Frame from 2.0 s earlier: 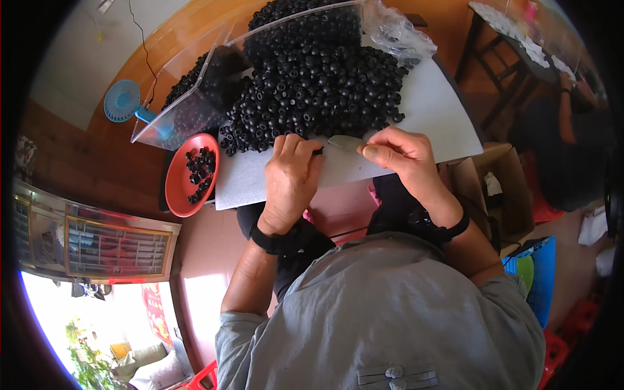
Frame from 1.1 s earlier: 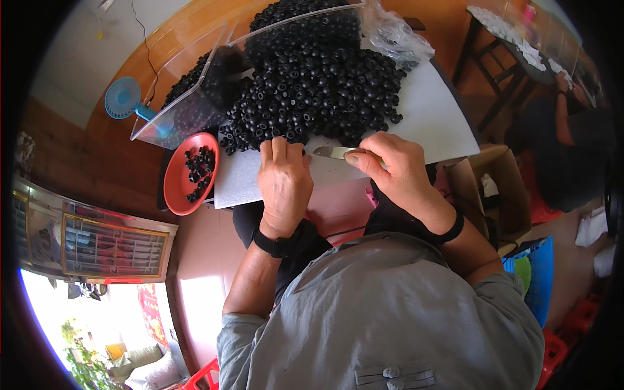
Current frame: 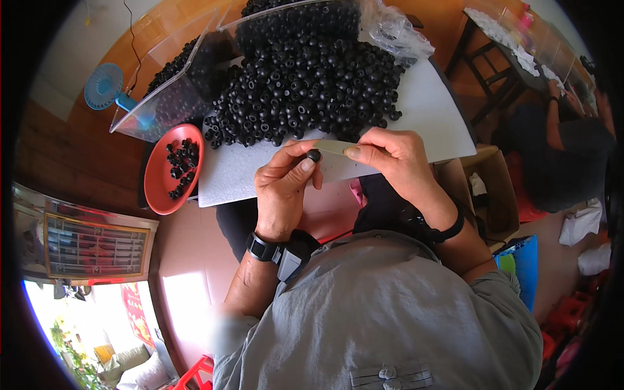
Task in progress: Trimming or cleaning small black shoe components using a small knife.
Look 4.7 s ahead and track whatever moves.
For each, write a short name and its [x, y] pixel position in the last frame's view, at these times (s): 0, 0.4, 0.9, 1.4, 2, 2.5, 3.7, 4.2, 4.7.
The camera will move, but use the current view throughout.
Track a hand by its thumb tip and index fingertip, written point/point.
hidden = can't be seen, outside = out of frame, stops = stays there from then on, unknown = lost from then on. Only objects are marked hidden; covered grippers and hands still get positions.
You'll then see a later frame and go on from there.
small black shoe component: hidden hidden hidden hidden hidden hidden [252, 160] [264, 154] [305, 154]
left hand: [311, 160]/[316, 142] [310, 162]/[315, 143] [311, 162]/[318, 142] [312, 164]/[318, 143] [307, 163]/[314, 145] [175, 163]/[172, 149] [248, 166]/[245, 154] [265, 163]/[267, 150] [298, 154]/[307, 141]

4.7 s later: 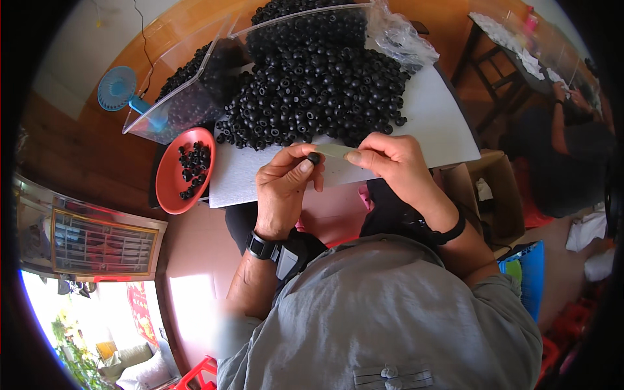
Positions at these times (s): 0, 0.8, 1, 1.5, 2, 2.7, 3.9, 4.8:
small knife: [343, 152] [340, 155] [340, 155] [347, 154] [339, 156] [339, 161] [271, 247] outside
left hand: [306, 158]/[315, 145] [304, 159]/[315, 146] [305, 159]/[316, 146] [303, 158]/[313, 148] [304, 162]/[314, 146] [306, 163]/[318, 152] [198, 106]/[201, 98] [158, 100]/[161, 92]
right hand: [351, 155]/[363, 161] [349, 157]/[361, 162] [348, 157]/[360, 161] [354, 160]/[365, 164] [347, 158]/[364, 164] [346, 163]/[367, 167] [254, 268]/[249, 261] outside

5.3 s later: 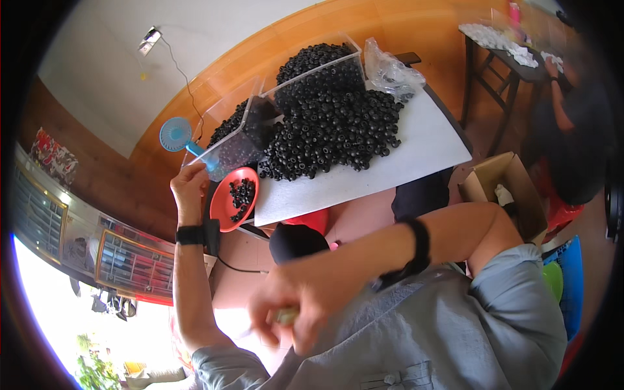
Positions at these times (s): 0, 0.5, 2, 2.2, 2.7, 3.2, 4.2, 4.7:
small knife: [286, 316] [391, 160] [358, 170] [365, 165] [347, 169] [344, 172] [346, 172] [348, 168]
small black shoe component: hidden hidden [323, 182] [313, 177] [322, 175] [323, 179] [321, 180] [245, 181]
left hand: [202, 170]/[204, 164] [360, 171]/[365, 163] [324, 186]/[322, 179] [312, 180]/[315, 171] [317, 177]/[323, 165] [319, 180]/[326, 167] [318, 181]/[325, 169] [246, 186]/[243, 175]
right hand: [299, 347]/[281, 343] [389, 157]/[391, 172] [365, 170]/[373, 169] [372, 166]/[379, 165] [351, 171]/[361, 172] [349, 173]/[360, 174] [351, 171]/[360, 173] [354, 169]/[361, 170]

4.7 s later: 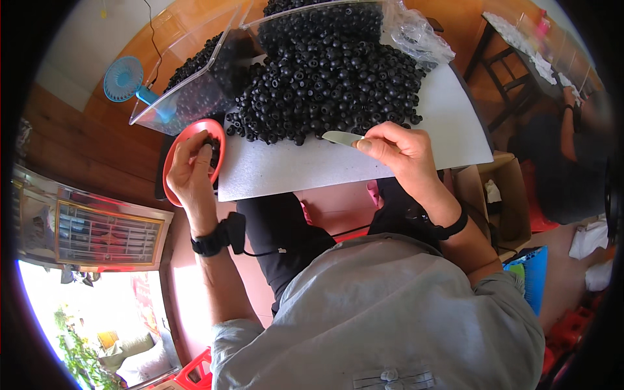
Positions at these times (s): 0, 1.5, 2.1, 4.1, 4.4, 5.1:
small knife: [352, 140] [366, 144] [372, 153] [352, 151] stops
left hand: [208, 149]/[206, 133] [312, 159]/[323, 143] [318, 152]/[315, 142] [324, 157]/[335, 145] stops
right hand: [361, 144]/[368, 146] [374, 147]/[378, 144] [382, 153]/[386, 150] [357, 153]/[379, 158] stops

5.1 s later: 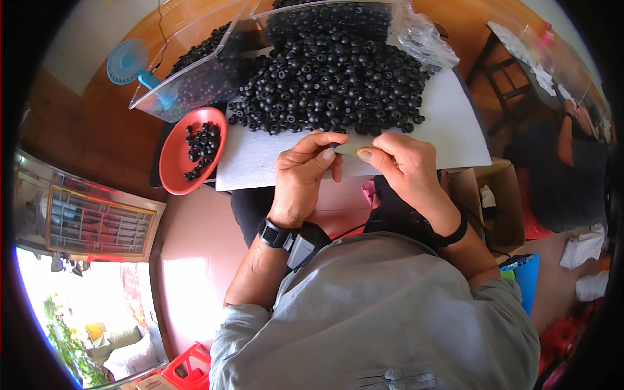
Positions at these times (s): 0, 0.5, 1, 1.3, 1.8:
small black shoe component: [333, 148] [202, 132] hidden hidden hidden
small black shoe component: hidden hidden hidden [308, 134] [297, 143]
left hand: [331, 150]/[342, 136] [200, 137]/[200, 123] [316, 122]/[312, 113] [301, 133]/[302, 130] [294, 148]/[296, 138]

